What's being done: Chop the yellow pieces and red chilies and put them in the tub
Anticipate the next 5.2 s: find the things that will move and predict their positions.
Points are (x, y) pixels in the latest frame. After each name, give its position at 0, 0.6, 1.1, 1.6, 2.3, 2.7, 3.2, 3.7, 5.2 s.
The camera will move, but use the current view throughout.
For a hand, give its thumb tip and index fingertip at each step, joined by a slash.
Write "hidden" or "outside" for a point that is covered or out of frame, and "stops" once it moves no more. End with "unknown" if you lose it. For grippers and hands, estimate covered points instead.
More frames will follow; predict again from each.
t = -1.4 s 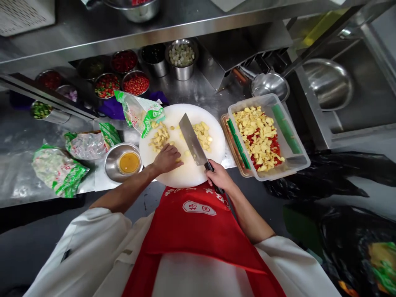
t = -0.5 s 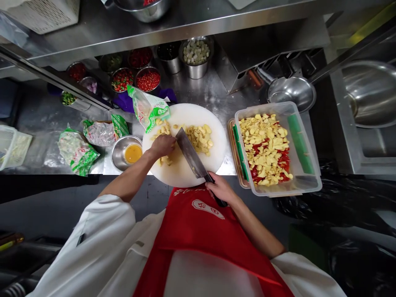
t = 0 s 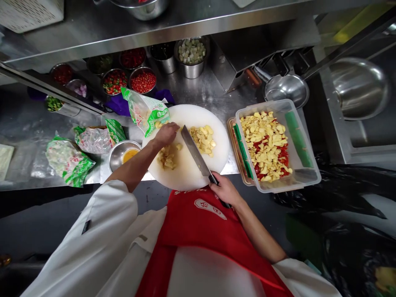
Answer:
left hand: (175, 134)/(179, 132) (196, 167)/(197, 162) (195, 169)/(194, 165) (191, 172)/(193, 169) (193, 164)/(195, 162) stops
right hand: (211, 185)/(205, 178) (214, 177)/(207, 167) (215, 186)/(206, 175) (219, 185)/(211, 175) (217, 182)/(215, 180) (219, 184)/(218, 182) (216, 182)/(216, 181) (215, 181)/(215, 180) (213, 178)/(212, 177)

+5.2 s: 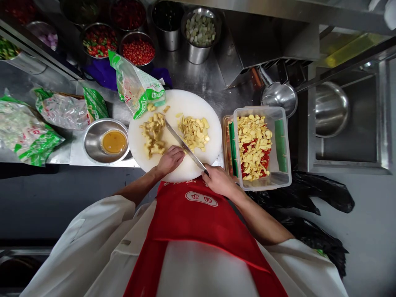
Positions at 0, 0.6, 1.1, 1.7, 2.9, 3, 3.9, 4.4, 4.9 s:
steel cleaver with black handle: (187, 149) (187, 149) (186, 152) (190, 154) (195, 136) (192, 137) (220, 168) (215, 166) (214, 145)
left hand: (184, 157)/(187, 156) (184, 156)/(186, 156) (184, 156)/(186, 156) (183, 156)/(185, 156) (189, 143)/(188, 139) (202, 149)/(202, 136) (189, 108)/(186, 105) (189, 119)/(184, 110) (190, 125)/(185, 118)
right hand: (202, 172)/(201, 171) (201, 170)/(200, 171) (203, 174)/(203, 174) (209, 177)/(207, 177) (209, 176)/(199, 156) (206, 175)/(194, 158) (240, 208)/(228, 190) (236, 204)/(225, 184) (216, 178)/(214, 160)

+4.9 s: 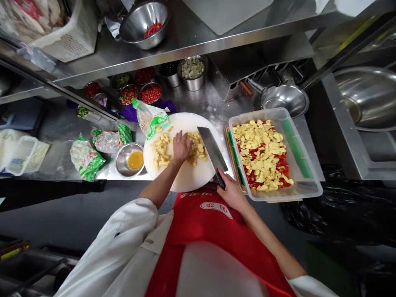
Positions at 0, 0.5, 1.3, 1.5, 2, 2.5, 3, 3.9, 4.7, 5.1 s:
steel cleaver with black handle: (213, 153) (225, 159) (195, 152) (191, 153) (247, 151) (298, 164) (327, 180) (304, 183) (210, 157) (199, 166)
pile of yellow ginger slices: (196, 147) (195, 147) (191, 149) (188, 149) (252, 132) (282, 142) (275, 159) (259, 151) stops
left hand: (191, 139)/(187, 134) (183, 140)/(181, 137) (187, 140)/(182, 135) (182, 139)/(180, 136) (239, 116)/(238, 111) (291, 142)/(290, 134) (287, 156)/(280, 152) (252, 135)/(259, 130) (187, 156)/(188, 150) (192, 154)/(185, 147)
right hand: (219, 187)/(215, 168) (231, 190)/(231, 181) (199, 173)/(203, 170) (196, 174)/(198, 172) (242, 174)/(246, 172) (280, 196)/(284, 192) (301, 213)/(310, 214) (285, 217)/(296, 219) (219, 182)/(223, 180) (212, 189)/(211, 185)

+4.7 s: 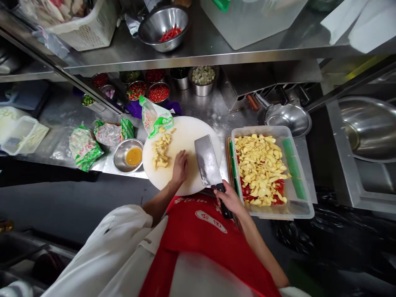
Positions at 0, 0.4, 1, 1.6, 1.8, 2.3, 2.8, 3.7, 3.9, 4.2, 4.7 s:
steel cleaver with black handle: (209, 164) (197, 171) (222, 161) (254, 148) (221, 148) (210, 154) (218, 156) (207, 157) (208, 160) (208, 159) (207, 154)
yellow ginger piece: hidden hidden hidden hidden (189, 143) (197, 144) (201, 146) (201, 150) stops
left hand: (186, 160)/(187, 154) (191, 158)/(185, 151) (234, 159)/(236, 157) (181, 142)/(183, 136) (182, 150)/(189, 148) (186, 149)/(190, 146) (197, 148)/(200, 149) (200, 151)/(201, 154) stops
right hand: (214, 191)/(218, 189) (206, 196)/(205, 192) unknown

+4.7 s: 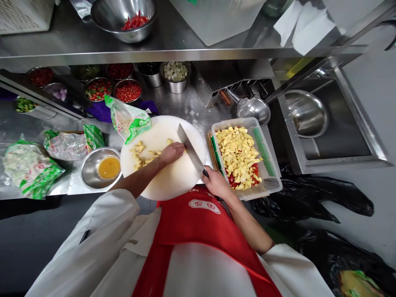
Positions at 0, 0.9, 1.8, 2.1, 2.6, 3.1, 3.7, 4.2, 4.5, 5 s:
steel cleaver with black handle: (192, 153) (190, 156) (182, 150) (186, 150) (184, 149) (180, 149) (180, 151) (184, 158) (187, 155) (185, 162)
left hand: (184, 150)/(185, 152) (177, 150)/(179, 151) (177, 150)/(177, 153) (177, 149)/(177, 153) (176, 149)/(177, 153) (175, 150)/(175, 153) (175, 151)/(176, 152) (170, 159)/(172, 161) (176, 152)/(176, 155) (171, 152)/(172, 154)
right hand: (203, 176)/(202, 173) (204, 179)/(201, 176) (198, 172)/(197, 170) (197, 172)/(198, 172) (196, 172)/(197, 173) (193, 173)/(194, 173) (192, 171)/(192, 173) (197, 181)/(198, 182) (198, 179)/(198, 178) (197, 186)/(197, 184)

